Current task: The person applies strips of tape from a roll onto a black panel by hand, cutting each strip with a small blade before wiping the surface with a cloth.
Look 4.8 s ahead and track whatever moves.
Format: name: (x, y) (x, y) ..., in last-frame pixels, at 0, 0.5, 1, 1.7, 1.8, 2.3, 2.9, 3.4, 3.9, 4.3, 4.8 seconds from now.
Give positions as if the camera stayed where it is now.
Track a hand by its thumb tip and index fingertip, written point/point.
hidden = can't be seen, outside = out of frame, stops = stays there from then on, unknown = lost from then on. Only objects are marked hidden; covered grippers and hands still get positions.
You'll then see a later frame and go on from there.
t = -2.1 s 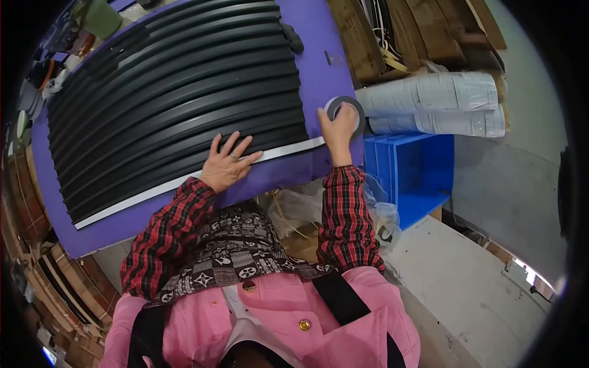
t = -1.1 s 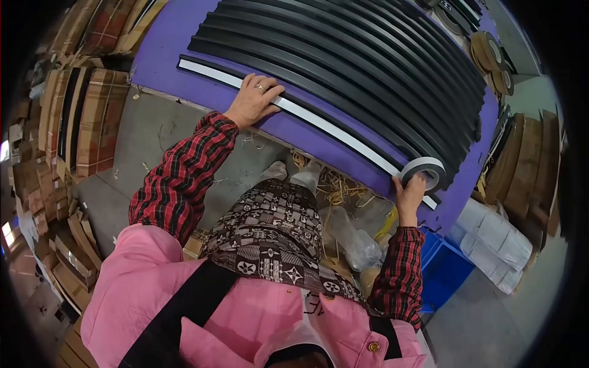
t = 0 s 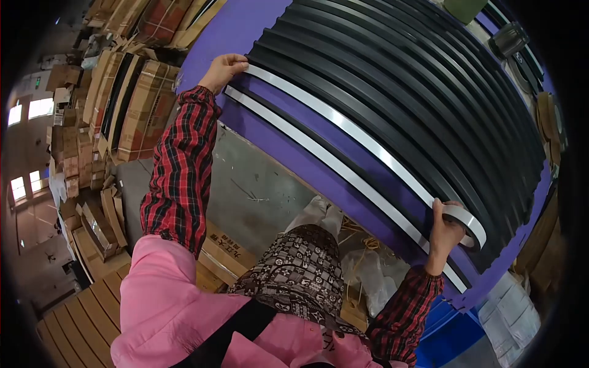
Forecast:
thin roll of white-backed foam tape: (462, 225) (459, 227) (457, 228) (490, 299) (490, 297) (511, 293) (511, 293) (511, 293) (511, 293) (508, 286) (523, 291)
small blade with black wrapped handle: (529, 213) (529, 213) (529, 213) (529, 213) (529, 213) (529, 213) (492, 288) (474, 283) (527, 220) stops
long black plastic strip: (359, 140) (359, 140) (359, 140) (359, 140) (359, 140) (359, 140) (359, 140) (359, 140) (359, 140) (359, 140) (363, 155)
left hand: (246, 60)/(249, 59) (244, 61)/(244, 62) (374, 148)/(377, 140) (414, 202)/(434, 198) (413, 202)/(435, 199) (454, 233)/(476, 228) (450, 241)/(467, 240) (464, 253)/(474, 254) (465, 253)/(476, 255) (463, 252)/(474, 255) (416, 161)/(418, 155)
right hand: (438, 199)/(445, 201) (431, 196)/(444, 203) (426, 193)/(443, 198) (488, 272)/(482, 282) (487, 271)/(483, 279) (526, 243)/(527, 243) (493, 286)/(498, 284) (469, 287)/(477, 282) (518, 245)/(526, 251) (492, 260)/(494, 266) (500, 275)/(506, 268)

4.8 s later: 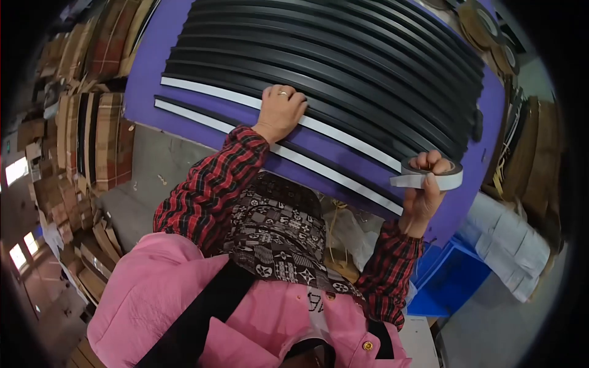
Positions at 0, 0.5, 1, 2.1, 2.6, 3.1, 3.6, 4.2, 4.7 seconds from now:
thin roll of white-backed foam tape: (433, 175) (182, 62) (333, 109) (479, 214) (474, 189) (496, 188) (496, 188) (496, 188) (491, 195)
small blade with black wrapped handle: (478, 125) (478, 125) (478, 125) (478, 125) (478, 125) (476, 118) (449, 193) (486, 124) (481, 123)
long black plastic strip: (302, 121) (289, 154) stops
left hand: (302, 103)/(302, 98) (219, 81)/(231, 81) (171, 62)/(172, 64) (302, 109)/(335, 107) (297, 110)/(332, 109) (427, 171)/(440, 170) stops
right hand: (427, 179)/(437, 171) (254, 73)/(279, 46) (339, 110)/(352, 115) (479, 207)/(483, 208) (449, 174)/(457, 182) (474, 117)/(482, 118) (446, 195)/(453, 191) (479, 126)/(491, 125) (472, 181)/(480, 189)

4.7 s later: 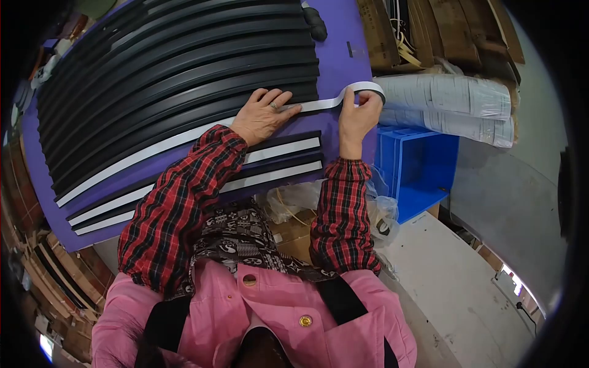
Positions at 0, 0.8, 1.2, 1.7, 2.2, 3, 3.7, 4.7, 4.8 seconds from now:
thin roll of white-backed foam tape: (364, 95) (176, 123) (77, 163) (147, 129) (164, 133) (378, 89) (355, 68) (356, 75) (356, 75)
small blade with black wrapped handle: (315, 24) (315, 24) (315, 24) (315, 24) (315, 24) (315, 24) (315, 24) (323, 96) (322, 98)
long black plastic strip: (179, 139) (184, 136) (196, 156) stops
left hand: (284, 115)/(299, 106) (134, 148)/(132, 146) (86, 169)/(91, 159) (56, 186)/(57, 187) (56, 186)/(54, 189) (139, 145)/(147, 129) (216, 120)/(226, 105) (289, 98)/(303, 88) (289, 100)/(303, 90)
right hand: (346, 88)/(364, 88) (192, 104)/(201, 77) (93, 139)/(102, 98) (144, 127)/(155, 122) (148, 128)/(156, 122) (359, 71)/(356, 73) (326, 73)/(336, 74) (321, 100)/(326, 98) (321, 104)/(327, 102)

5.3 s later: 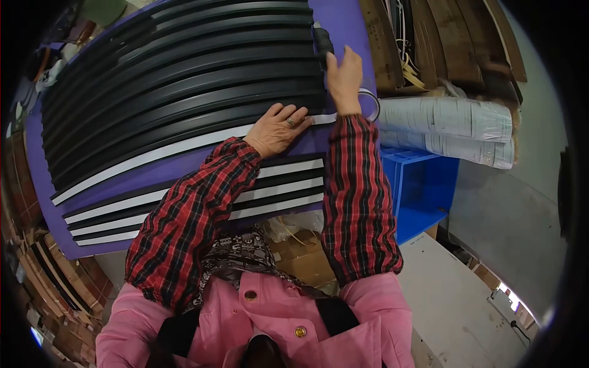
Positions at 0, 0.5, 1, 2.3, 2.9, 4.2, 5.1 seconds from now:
thin roll of white-backed foam tape: (365, 105) (420, 127) (205, 126) (114, 147) (121, 149) (104, 154) (97, 156)
small blade with black wrapped handle: (323, 43) (322, 45) (322, 45) hidden hidden (97, 195) (88, 154)
long black plastic strip: (179, 147) (179, 147) (181, 160) (132, 182) stops
left hand: (294, 128)/(310, 119) (295, 129)/(311, 118) (134, 167)/(134, 164) (57, 180)/(59, 180) (57, 181)/(58, 183) (97, 176)/(93, 164) (97, 171)/(100, 160)
right hand: (328, 53)/(345, 47) (418, 106)/(420, 100) (184, 115)/(189, 85) (96, 159)/(100, 150) (102, 156)/(102, 150) (103, 199)/(103, 181) (94, 167)/(99, 152)

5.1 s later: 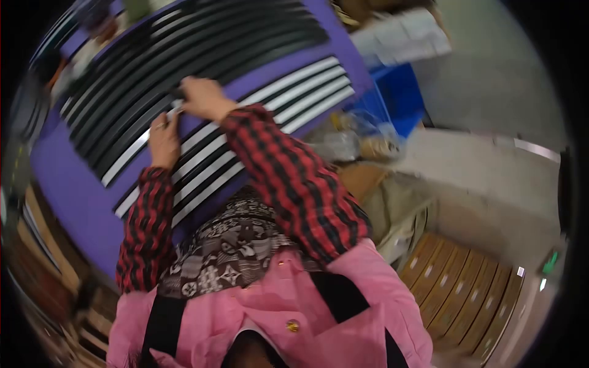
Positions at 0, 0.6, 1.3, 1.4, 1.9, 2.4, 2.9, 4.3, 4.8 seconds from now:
thin roll of white-backed foam tape: (179, 103) (423, 203) hidden hidden hidden hidden hidden hidden hidden
thick roll of white-backed foam tape: hidden hidden hidden hidden hidden hidden hidden (306, 39) (304, 73)
small blade with black wrapped handle: (179, 92) (434, 213) (344, 53) (350, 51) (337, 46) (337, 51) stops
left hand: (172, 126)/(176, 112) (168, 124)/(170, 111) (197, 136)/(195, 132) (179, 138)/(178, 134) (39, 100)/(32, 99) unknown
right hand: (184, 105)/(188, 92) (419, 207)/(422, 210) (329, 55)/(337, 52) (336, 53)/(345, 51) (342, 59)/(350, 51) (347, 85)/(348, 78) (277, 49)/(274, 47) (303, 79)/(293, 62) (299, 109)/(290, 95)

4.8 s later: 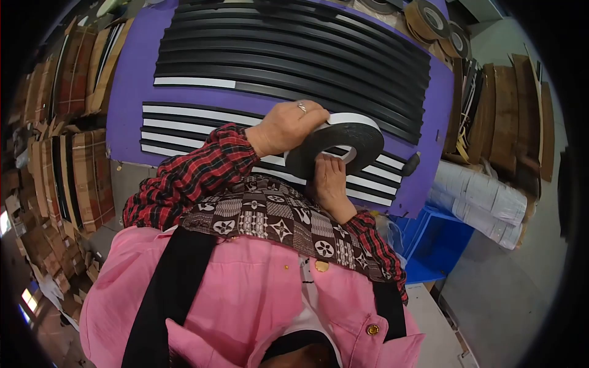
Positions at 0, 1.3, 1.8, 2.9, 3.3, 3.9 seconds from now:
thick roll of white-backed foam tape: (335, 148) (428, 137) (424, 133) (456, 153) (446, 127) (440, 116)
left hand: (319, 120)/(324, 116) (237, 84)/(233, 82) (234, 81)/(228, 79) (348, 122)/(372, 119) (367, 129)/(377, 119) (386, 135)/(400, 131)
right hand: (313, 174)/(316, 155) (393, 122)/(422, 127) (384, 123)/(407, 127) (425, 136)/(450, 144) (420, 131)/(444, 122) (405, 162)/(415, 157)

